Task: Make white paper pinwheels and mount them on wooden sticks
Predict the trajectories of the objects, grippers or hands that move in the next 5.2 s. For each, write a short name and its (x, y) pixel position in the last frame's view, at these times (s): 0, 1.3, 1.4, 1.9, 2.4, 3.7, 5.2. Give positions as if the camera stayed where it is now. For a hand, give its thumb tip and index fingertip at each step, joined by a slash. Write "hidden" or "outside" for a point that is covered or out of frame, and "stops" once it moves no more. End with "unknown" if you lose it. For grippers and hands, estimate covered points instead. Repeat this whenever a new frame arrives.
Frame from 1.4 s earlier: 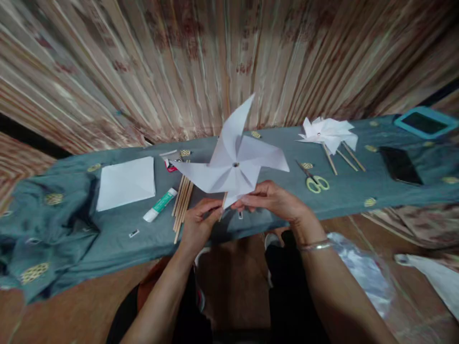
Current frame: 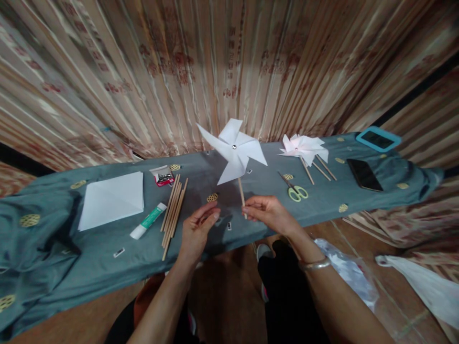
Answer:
white paper pinwheel on a wooden stick: (235, 147) (294, 144) (293, 145) (293, 146) (295, 140) (291, 151) (291, 151)
left hand: (221, 213)/(216, 203) (234, 217)/(229, 209) (234, 217)/(230, 209) (236, 219)/(232, 211) (237, 219)/(232, 211) (218, 233)/(219, 223) (152, 234)/(158, 226)
right hand: (240, 211)/(242, 212) (307, 174)/(306, 177) (306, 175)/(306, 178) (305, 176)/(305, 179) (308, 170)/(310, 169) (232, 208)/(232, 204) (228, 216)/(227, 205)

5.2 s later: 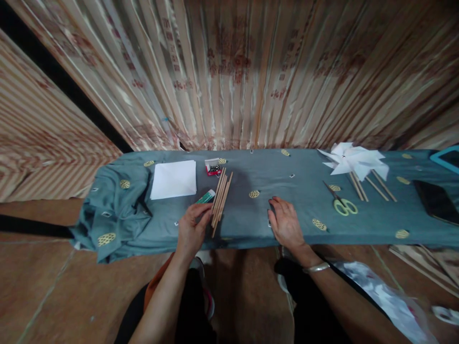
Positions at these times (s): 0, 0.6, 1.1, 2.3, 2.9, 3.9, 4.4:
left hand: (211, 211)/(214, 206) (218, 207)/(221, 200) (221, 213)/(206, 189) stops
right hand: (269, 211)/(268, 201) (254, 203)/(251, 194) (182, 201)/(182, 179) unknown

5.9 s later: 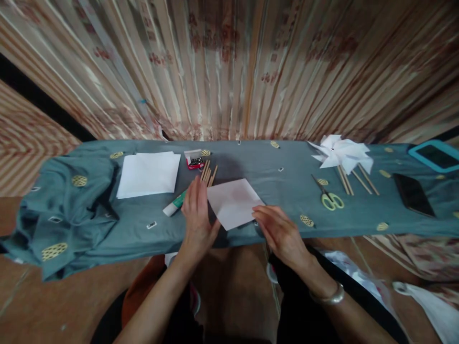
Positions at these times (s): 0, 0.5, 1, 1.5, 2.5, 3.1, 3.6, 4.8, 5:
square white paper sheet: (235, 203) (252, 207) (251, 200) (246, 200) (246, 201) (250, 203) (250, 202) (252, 204) (252, 211)
left hand: (223, 211)/(206, 183) (230, 214)/(236, 211) (234, 211)/(235, 193) (257, 236)/(257, 212) (257, 239)/(254, 213) (238, 238)/(237, 213) (229, 238)/(228, 214) (247, 224)/(253, 221) (246, 231)/(255, 226)
right hand: (261, 220)/(250, 213) (274, 222)/(268, 219) (270, 203)/(267, 201) (268, 201)/(264, 197) (257, 208)/(261, 194) (277, 208)/(278, 195) (275, 213)/(273, 205) (257, 242)/(258, 217) (272, 225)/(264, 219)

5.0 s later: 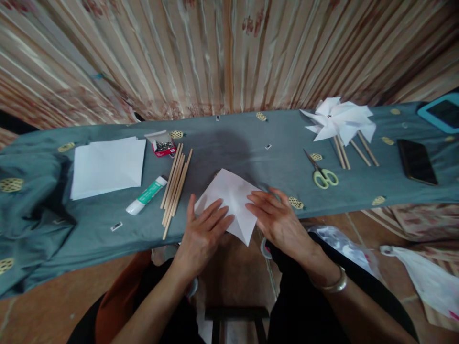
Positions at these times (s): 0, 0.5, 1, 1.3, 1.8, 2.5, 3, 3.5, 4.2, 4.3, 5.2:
square white paper sheet: (231, 201) (229, 194) (229, 191) (227, 191) (224, 189) (224, 189) (223, 189) (224, 190) (223, 189) (223, 189) (228, 190)
left hand: (224, 224)/(234, 218) (220, 212)/(222, 211) (213, 204)/(207, 184) (209, 202)/(204, 183) (229, 215)/(235, 197) (237, 221)/(235, 197) (239, 222)/(234, 198) (238, 222)/(234, 197) (238, 223)/(234, 198) (238, 222)/(234, 198) (232, 225)/(232, 199)
right hand: (254, 214)/(244, 208) (249, 205)/(244, 205) (246, 193)/(244, 196) (245, 190)/(245, 192) (244, 190)/(245, 192) (242, 187)/(244, 190) (242, 187)/(243, 189) (242, 187)/(243, 189) (242, 185)/(244, 189) (244, 183)/(248, 188) (235, 225)/(232, 206)

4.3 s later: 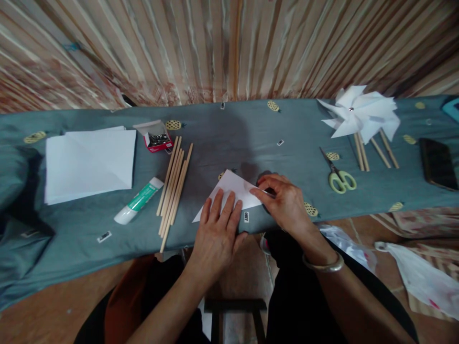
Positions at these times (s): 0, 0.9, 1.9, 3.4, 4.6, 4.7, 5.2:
square white paper sheet: (229, 192) (234, 193) (234, 198) (230, 199) (229, 187) (226, 185) (213, 177)
scissors with light green handles: (338, 175) (338, 175) (338, 175) (338, 175) (332, 172) (331, 172) (305, 180)
left hand: (245, 231)/(241, 203) (237, 232)/(239, 204) (204, 245)/(206, 218) (210, 221)/(199, 192) (218, 202)/(210, 191) (214, 198)/(206, 188) (194, 188)/(191, 182)
right hand: (253, 186)/(257, 191) (243, 234)/(239, 212) (252, 232)/(252, 207) (257, 194)/(249, 183) (340, 179)/(343, 169) (336, 180)/(339, 171) (310, 187)/(311, 176)

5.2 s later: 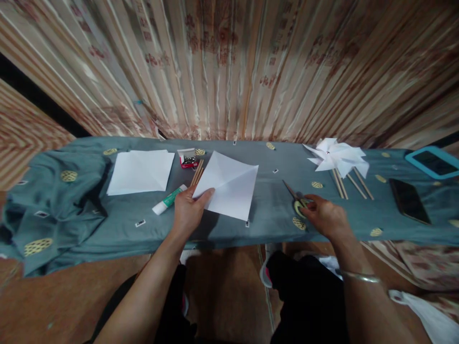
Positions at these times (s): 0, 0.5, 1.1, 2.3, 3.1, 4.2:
square white paper sheet: (227, 185) (209, 175) (202, 174) (216, 178) (216, 180) (221, 184)
scissors with light green handles: (298, 202) (250, 202) (246, 222) stops
left hand: (214, 190)/(211, 188) (194, 182)/(192, 180) (187, 182)/(185, 184) (203, 188)/(199, 187) (204, 186)/(199, 186) (207, 191)/(205, 189)
right hand: (301, 206)/(302, 198) (257, 208)/(252, 201) (249, 231)/(240, 218) (242, 237)/(233, 226) stops

